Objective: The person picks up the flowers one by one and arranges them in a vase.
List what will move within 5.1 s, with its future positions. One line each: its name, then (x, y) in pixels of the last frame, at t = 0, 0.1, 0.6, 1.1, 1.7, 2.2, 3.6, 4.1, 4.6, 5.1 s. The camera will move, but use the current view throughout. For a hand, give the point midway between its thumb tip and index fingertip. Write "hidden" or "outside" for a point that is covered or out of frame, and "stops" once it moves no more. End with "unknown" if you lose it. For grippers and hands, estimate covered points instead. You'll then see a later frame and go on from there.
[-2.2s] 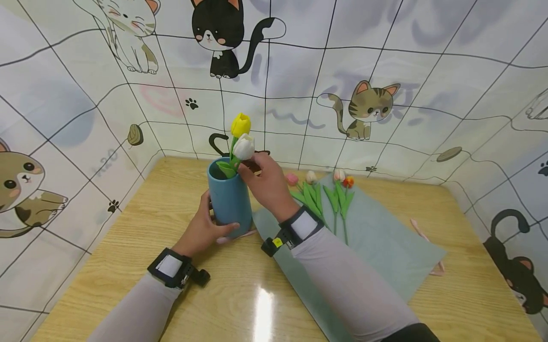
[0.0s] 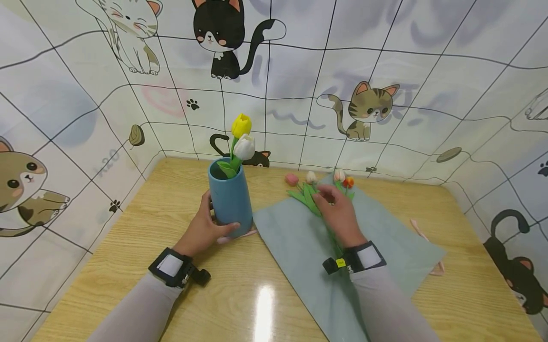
deep pink tulip: (307, 200) (307, 200) (307, 200) (307, 200) (307, 200) (308, 202) (315, 196) (317, 194) (327, 182) (339, 177)
right hand: (319, 191) (322, 191) (328, 200) (324, 212) (325, 219) (326, 220) (327, 212) (326, 207) (331, 198) (338, 193)

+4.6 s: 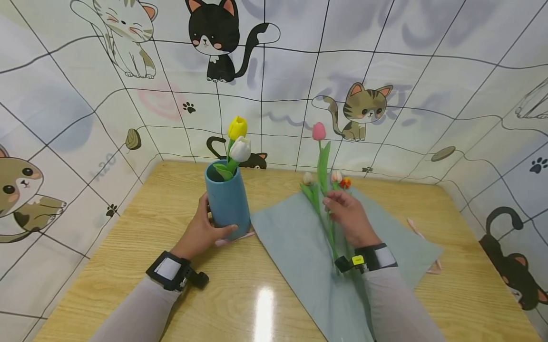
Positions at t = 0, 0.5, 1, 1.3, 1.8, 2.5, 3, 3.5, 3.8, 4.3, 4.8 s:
deep pink tulip: (324, 182) (335, 177) (344, 176) (346, 176) (347, 177) (348, 175) (346, 164) (336, 148) (330, 139) (314, 131) (298, 131)
right hand: (328, 198) (334, 193) (339, 190) (341, 190) (341, 189) (342, 182) (338, 169) (328, 152) (319, 142) (300, 136) (280, 142)

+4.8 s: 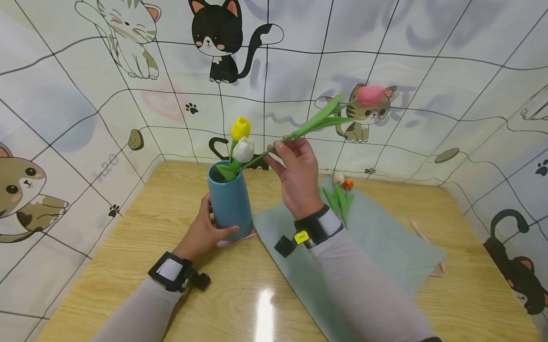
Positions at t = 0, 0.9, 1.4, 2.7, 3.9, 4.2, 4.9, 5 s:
deep pink tulip: (301, 132) (283, 132) (272, 136) (255, 152) (224, 146) stops
right hand: (283, 143) (262, 149) (252, 154) (242, 178) (248, 180) (275, 182) (325, 205) (325, 208)

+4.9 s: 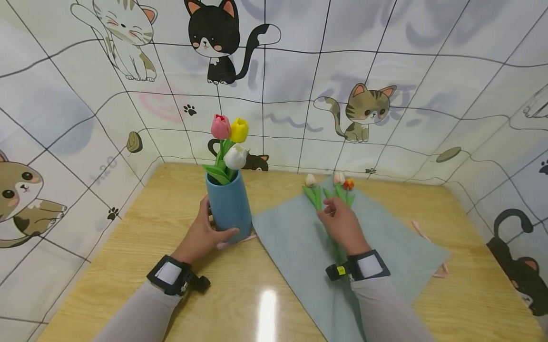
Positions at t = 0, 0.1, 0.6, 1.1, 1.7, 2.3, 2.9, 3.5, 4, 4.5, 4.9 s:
pale pink tulip: (317, 199) (317, 199) (317, 199) (317, 204) (319, 205) (319, 204) (324, 197) (337, 191) (339, 189) stops
right hand: (325, 206) (325, 209) (325, 220) (325, 223) (328, 224) (326, 219) (329, 207) (335, 200) (337, 199) (338, 200) (333, 196)

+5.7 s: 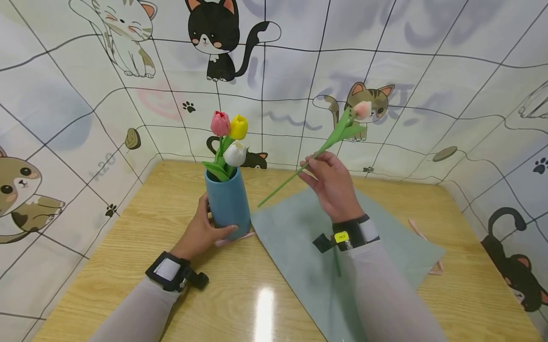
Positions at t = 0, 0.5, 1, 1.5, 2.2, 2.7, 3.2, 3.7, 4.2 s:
pale pink tulip: (325, 146) (316, 124) (309, 123) (289, 124) (262, 129) (251, 126) (247, 139) (239, 151) (240, 149)
right hand: (316, 158) (304, 133) (294, 134) (272, 142) (244, 153) (235, 161) (237, 170) (239, 171) (240, 174)

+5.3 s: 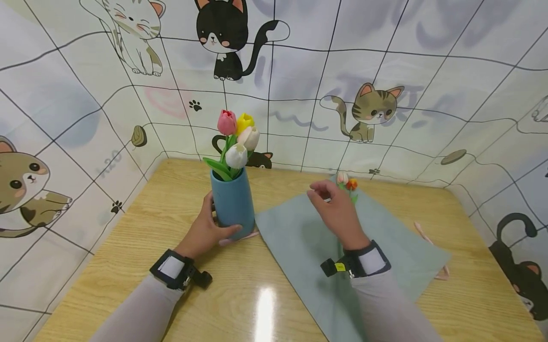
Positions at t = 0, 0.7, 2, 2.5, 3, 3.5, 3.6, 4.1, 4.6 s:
pale pink tulip: (342, 180) (342, 180) (344, 208) (342, 210) (345, 208) (349, 203) (350, 201) (354, 198) (360, 195)
right hand: (313, 190) (340, 203) (344, 227) (345, 223) (347, 219) (346, 214) (346, 212) (349, 208) (354, 202)

